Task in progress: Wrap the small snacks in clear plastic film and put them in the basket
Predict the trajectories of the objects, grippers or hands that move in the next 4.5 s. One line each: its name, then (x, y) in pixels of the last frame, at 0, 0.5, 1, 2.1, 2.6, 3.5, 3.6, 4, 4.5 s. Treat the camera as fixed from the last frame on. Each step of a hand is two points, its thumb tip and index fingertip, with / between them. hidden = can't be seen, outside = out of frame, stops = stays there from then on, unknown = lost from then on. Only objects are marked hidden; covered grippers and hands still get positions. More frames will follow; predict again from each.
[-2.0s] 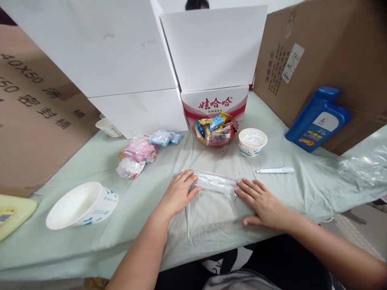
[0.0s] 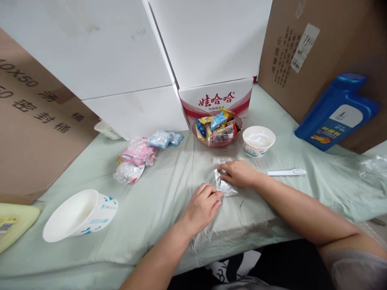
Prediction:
clear plastic film: (224, 178) (223, 174) (225, 185) (213, 178) hidden hidden hidden hidden hidden
clear plastic film: (160, 139) (160, 139) (160, 139) (160, 139) (160, 139) (160, 139) (161, 140) (189, 165) (218, 180)
stack of blue snack packets: (160, 140) (160, 140) (160, 140) (160, 140) (160, 140) (160, 140) (161, 141) (189, 167) (218, 182)
left hand: (219, 200)/(224, 196) (213, 195)/(216, 190) (214, 193)/(217, 177) (205, 188)/(209, 185) (208, 190)/(210, 190) (215, 195)/(213, 188) (215, 196)/(213, 188) (202, 189)/(205, 184) (215, 194)/(216, 183)
right hand: (223, 176)/(220, 170) (225, 195)/(223, 197) (230, 200)/(223, 192) (211, 195)/(206, 174) (242, 142)/(234, 137) (172, 151)/(171, 146) (169, 160)/(166, 152) (205, 180)/(199, 174) (281, 171)/(271, 167)

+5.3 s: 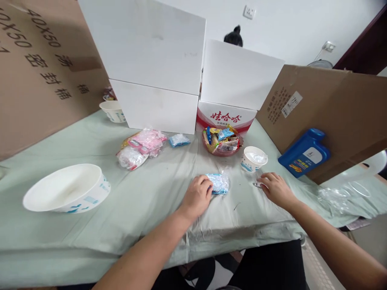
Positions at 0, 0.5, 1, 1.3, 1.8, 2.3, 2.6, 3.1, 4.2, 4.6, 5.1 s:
clear plastic film: (218, 183) (217, 181) (218, 182) (216, 177) (214, 183) (218, 182) (217, 179) (218, 196) (213, 196) stops
stack of blue snack packets: (217, 184) (216, 183) (220, 184) (223, 177) (218, 182) (219, 183) (218, 186) (218, 185) (228, 190) (229, 131) (221, 133)
left hand: (209, 188)/(213, 188) (210, 187)/(211, 188) (202, 179)/(203, 179) (186, 173)/(182, 171) (193, 172)/(192, 171) (203, 179)/(205, 173) (206, 188)/(207, 190) (211, 196)/(213, 189) (212, 215)/(215, 183) stops
right hand: (260, 183)/(254, 180) (226, 187)/(223, 182) (236, 187)/(232, 190) (244, 178)/(237, 179) (241, 179)/(237, 178) (234, 183)/(228, 176) (238, 185)/(233, 187) (231, 200)/(222, 196) (230, 191)/(230, 186) (234, 131)/(232, 127) (230, 151)/(222, 147)

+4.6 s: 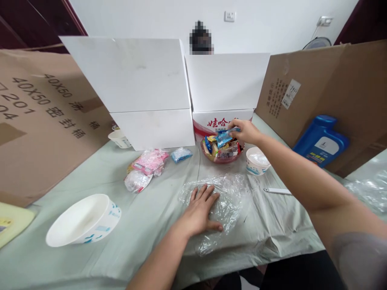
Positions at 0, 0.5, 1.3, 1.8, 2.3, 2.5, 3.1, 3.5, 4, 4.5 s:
clear plastic film: (218, 205) (217, 208) (227, 228) (225, 224) (217, 209) (217, 210) (230, 207) (225, 199) stops
left hand: (221, 231)/(219, 195) (220, 228)/(219, 195) (220, 240)/(224, 201) (216, 239)/(220, 199) (208, 216)/(203, 187) (197, 193)/(192, 184) (200, 234)/(199, 239) (197, 194)/(193, 193) (194, 195)/(193, 199) (196, 194)/(192, 197)
right hand: (231, 136)/(228, 132) (229, 159)/(220, 155) (233, 212)/(222, 200) (229, 203)/(227, 187) (230, 215)/(229, 185) (236, 212)/(236, 185) (280, 234)/(272, 235) (263, 194)/(259, 199) (253, 192)/(251, 190) (253, 186)/(254, 183)

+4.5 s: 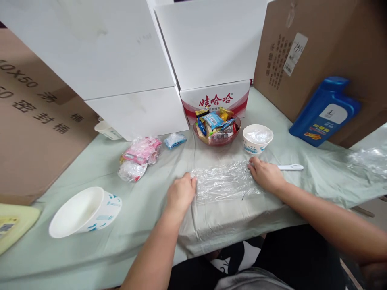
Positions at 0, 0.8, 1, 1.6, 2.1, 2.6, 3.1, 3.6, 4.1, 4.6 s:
clear plastic film: (224, 182) (217, 184) (217, 185) (224, 183) (227, 183) (219, 180) (222, 179) (226, 186) (233, 193) (224, 188)
left hand: (193, 179)/(190, 181) (170, 176)/(169, 176) (208, 194)/(209, 180) (204, 205)/(204, 202) (189, 189)/(192, 190) (181, 177)/(183, 175) (189, 180)/(191, 175) (229, 212)/(232, 193) (237, 232)/(250, 214) (234, 228)/(247, 210)
right hand: (251, 165)/(253, 162) (222, 199)/(216, 176) (221, 199)/(215, 176) (261, 210)/(251, 192) (268, 187)/(262, 187) (255, 171)/(256, 171) (254, 172)/(257, 172) (259, 181)/(263, 182) (222, 173)/(225, 174) (233, 189)/(225, 185)

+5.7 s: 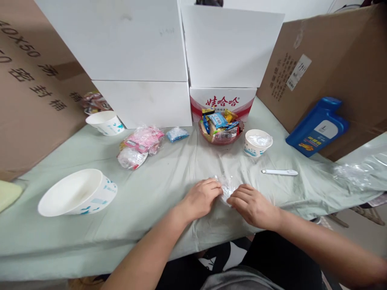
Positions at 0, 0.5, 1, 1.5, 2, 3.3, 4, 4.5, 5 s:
clear plastic film: (226, 190) (220, 186) (216, 184) hidden hidden hidden hidden hidden hidden
clear plastic film: (177, 133) (177, 133) (177, 133) (177, 133) (177, 133) (227, 171) (226, 173) (222, 177) (222, 176)
stack of blue snack packets: (177, 135) (177, 135) (177, 135) (177, 135) (177, 135) (227, 172) (226, 174) (222, 175) (226, 170)
white utility knife: (280, 172) (280, 172) (280, 172) (280, 172) (280, 172) (271, 173) (259, 170) (268, 168) (268, 168)
left hand: (213, 194)/(224, 195) (209, 187)/(219, 186) (211, 185)/(216, 187) (213, 187)/(216, 189) (216, 191)/(218, 188) (214, 183)/(220, 174) (214, 184)/(218, 177) (208, 175)/(212, 177) (209, 181)/(217, 177)
right hand: (234, 204)/(225, 204) (216, 177)/(217, 176) (224, 189)/(216, 186) (244, 148)/(249, 144) (212, 128)/(211, 125) (266, 169)/(262, 167) (252, 168)/(248, 165) (228, 173)/(221, 170) (225, 181)/(221, 175)

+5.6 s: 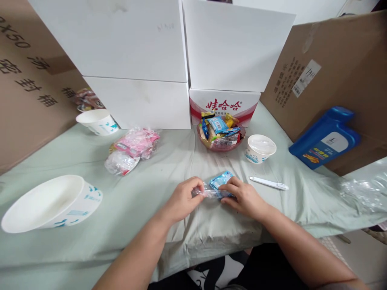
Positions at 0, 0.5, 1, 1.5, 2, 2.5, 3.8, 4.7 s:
clear plastic film: (216, 187) (217, 193) (218, 189) (217, 182) (209, 197) (216, 205) (204, 192) (205, 208)
stack of blue snack packets: (222, 182) (221, 192) (214, 188) (215, 182) (216, 184) (217, 184) (217, 122) (219, 127)
left hand: (204, 193)/(203, 194) (199, 199)/(203, 200) (184, 183)/(189, 183) (186, 180)/(190, 183) (161, 214)/(172, 225) (205, 203)/(210, 186) (202, 216)/(199, 180) (200, 215)/(195, 179)
right hand: (222, 200)/(217, 189) (230, 192)/(230, 191) (250, 175)/(246, 171) (249, 182)/(246, 181) (254, 208)/(248, 214) (237, 195)/(232, 190) (229, 116)/(221, 111) (247, 222)/(245, 220)

